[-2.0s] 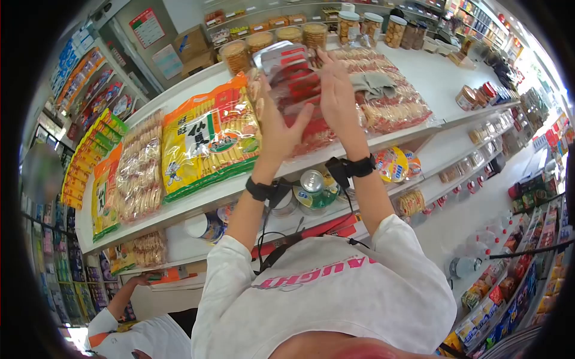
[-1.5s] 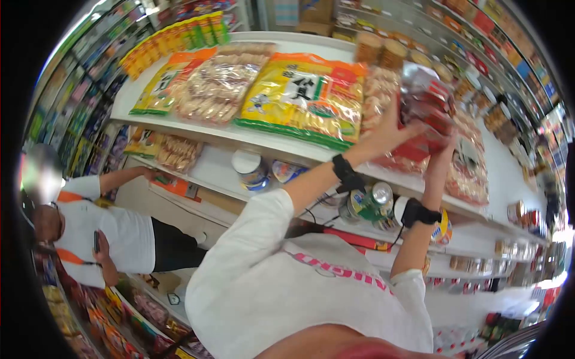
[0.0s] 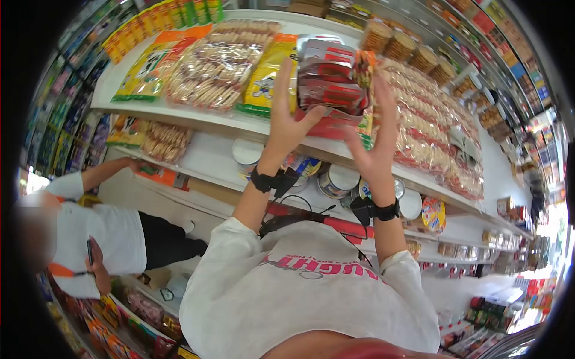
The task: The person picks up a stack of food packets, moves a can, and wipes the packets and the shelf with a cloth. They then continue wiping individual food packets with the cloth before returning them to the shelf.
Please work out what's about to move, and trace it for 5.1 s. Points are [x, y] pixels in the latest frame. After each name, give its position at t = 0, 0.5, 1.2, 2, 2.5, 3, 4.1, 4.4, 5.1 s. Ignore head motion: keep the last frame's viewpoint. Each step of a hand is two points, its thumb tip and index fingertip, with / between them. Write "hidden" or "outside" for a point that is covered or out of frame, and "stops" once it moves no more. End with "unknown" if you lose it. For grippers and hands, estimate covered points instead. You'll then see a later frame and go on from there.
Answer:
box of red food packets: [331, 87] [328, 86] [328, 80] [305, 116] [266, 226] [267, 346] outside outside outside
left hand: [329, 110]/[293, 65] [320, 115]/[308, 106] [320, 113]/[304, 87] [237, 138]/[250, 101] [234, 273]/[225, 233] outside/[256, 348] outside outside outside
right hand: [347, 120]/[372, 81] [340, 116]/[347, 105] [342, 116]/[348, 103] [364, 120]/[344, 113] [317, 227]/[294, 202] [288, 344]/[264, 327] outside outside outside

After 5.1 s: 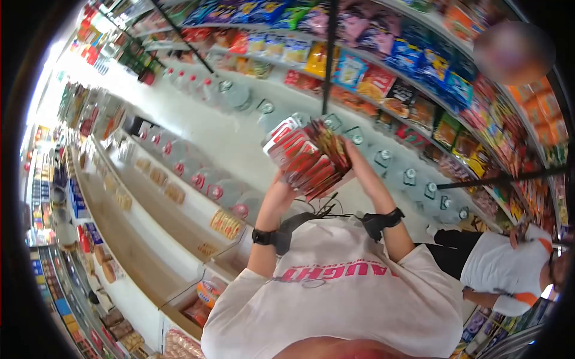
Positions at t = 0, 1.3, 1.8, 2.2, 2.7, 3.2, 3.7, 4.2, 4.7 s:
box of red food packets: [307, 156] [253, 71] [251, 75] [250, 85] [250, 78] [259, 80] [266, 80] [270, 77] [272, 77]
left hand: [289, 163]/[302, 157] [241, 70]/[249, 73] [244, 74]/[251, 77] [244, 86]/[250, 90] [246, 78]/[249, 82] [254, 79]/[258, 80] [259, 78]/[262, 81] [260, 73]/[264, 77] [263, 72]/[268, 74]
right hand: [347, 142]/[335, 138] [257, 83]/[255, 88] [252, 85]/[266, 83] [249, 92]/[263, 90] [249, 85]/[263, 82] [262, 90]/[272, 84] [267, 84]/[277, 82] [273, 80]/[279, 84] [269, 79]/[275, 77]

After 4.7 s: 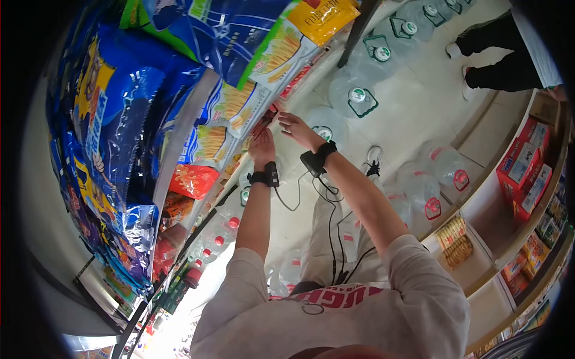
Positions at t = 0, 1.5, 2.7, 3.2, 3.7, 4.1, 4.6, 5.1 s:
box of green food packets: hidden [249, 142] [243, 146] [252, 150] [281, 174] [313, 181] [430, 211] [532, 291]
left hand: [254, 135]/[258, 127] [248, 145]/[266, 125] [253, 140]/[255, 138] [267, 156]/[263, 149] [292, 198]/[291, 188] [301, 216]/[298, 195] [375, 257]/[367, 199] [503, 279]/[513, 246]
right hand: [285, 127]/[279, 114] [401, 190]/[396, 183] [388, 199]/[383, 194] [391, 196]/[386, 191] [404, 188]/[397, 182] [420, 184]/[409, 178] [513, 315]/[524, 300] [533, 311]/[541, 294]

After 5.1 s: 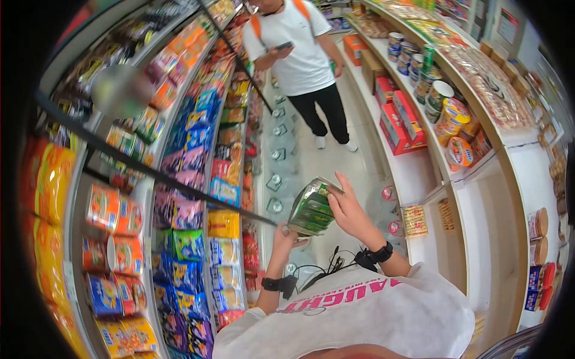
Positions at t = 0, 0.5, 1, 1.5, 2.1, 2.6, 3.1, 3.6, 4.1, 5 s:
box of green food packets: [313, 207] [382, 156] [397, 119] [366, 74] [378, 52] [379, 44] [379, 42] [378, 40] stops
green soda can: [429, 58] [429, 58] [429, 58] [429, 58] [429, 58] [427, 56] [419, 32] [415, 25] [410, 22] [410, 23]
left hand: [296, 233]/[292, 221] [352, 177]/[346, 169] [370, 130]/[370, 128] [349, 84]/[348, 88] [362, 55]/[365, 57] [365, 50]/[369, 52] [365, 49]/[369, 51] [363, 46]/[367, 48] stops
right hand: [330, 200]/[329, 190] [405, 149]/[409, 154] [415, 116]/[415, 117] [377, 68]/[378, 69] [420, 61]/[428, 61] [420, 58]/[432, 59] [412, 34]/[419, 37] [411, 29]/[413, 30] [406, 25]/[410, 28] [403, 28]/[415, 27]

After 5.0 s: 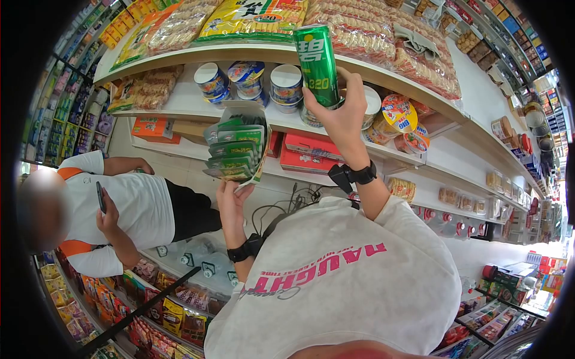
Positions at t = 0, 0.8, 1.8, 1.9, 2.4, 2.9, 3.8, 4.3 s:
box of green food packets: [236, 144] [237, 144] [245, 130] [243, 127] [244, 111] [269, 86] [277, 24] [283, 1]
green soda can: [317, 67] [335, 68] [453, 155] [453, 162] [447, 153] stops
left hand: [236, 183]/[237, 172] [236, 183]/[238, 173] [237, 162]/[244, 159] [237, 160]/[243, 156] [241, 147]/[244, 142] [263, 122]/[267, 117] [270, 54]/[272, 53] [277, 13]/[278, 14]
right hand: [306, 92]/[334, 71] [323, 87]/[329, 70] [445, 142]/[452, 146] [445, 152]/[454, 158] [440, 149]/[451, 152] [437, 145]/[448, 147] [458, 72]/[462, 66] [414, 47]/[421, 49]

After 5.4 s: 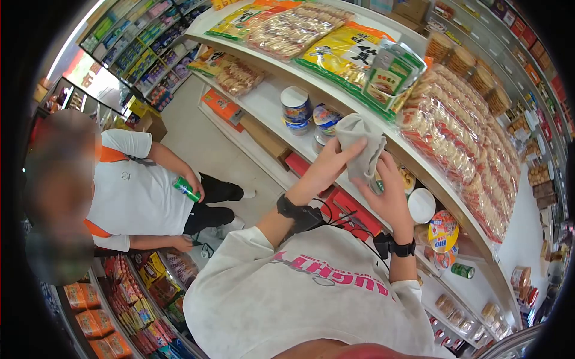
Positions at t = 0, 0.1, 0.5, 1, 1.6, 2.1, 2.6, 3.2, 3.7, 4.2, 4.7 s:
grey cloth: [361, 144] [357, 147] [352, 148] [377, 166] [400, 164] [412, 167] [418, 155] [385, 140] [364, 158] [411, 181] [412, 224]
single green food packet: hidden hidden hidden hidden [392, 72] [394, 72] [398, 157] [351, 136] [351, 151] [399, 199] [418, 193]
left hand: [359, 140]/[366, 135] [355, 142]/[358, 133] [347, 143]/[349, 131] [371, 158]/[372, 153] [386, 70]/[378, 62] [392, 58]/[385, 53] [396, 140]/[393, 136] [353, 139]/[369, 133] [347, 145]/[379, 141] [403, 194]/[400, 168] [413, 200]/[420, 183]
right hand: [361, 182]/[367, 159] [353, 176]/[361, 155] [368, 164]/[371, 152] [388, 162]/[392, 152] [409, 160]/[405, 155] [421, 167]/[414, 162] [400, 156]/[405, 147] [381, 160]/[388, 143] [362, 175]/[358, 149] [418, 186]/[405, 173] [409, 237]/[414, 211]

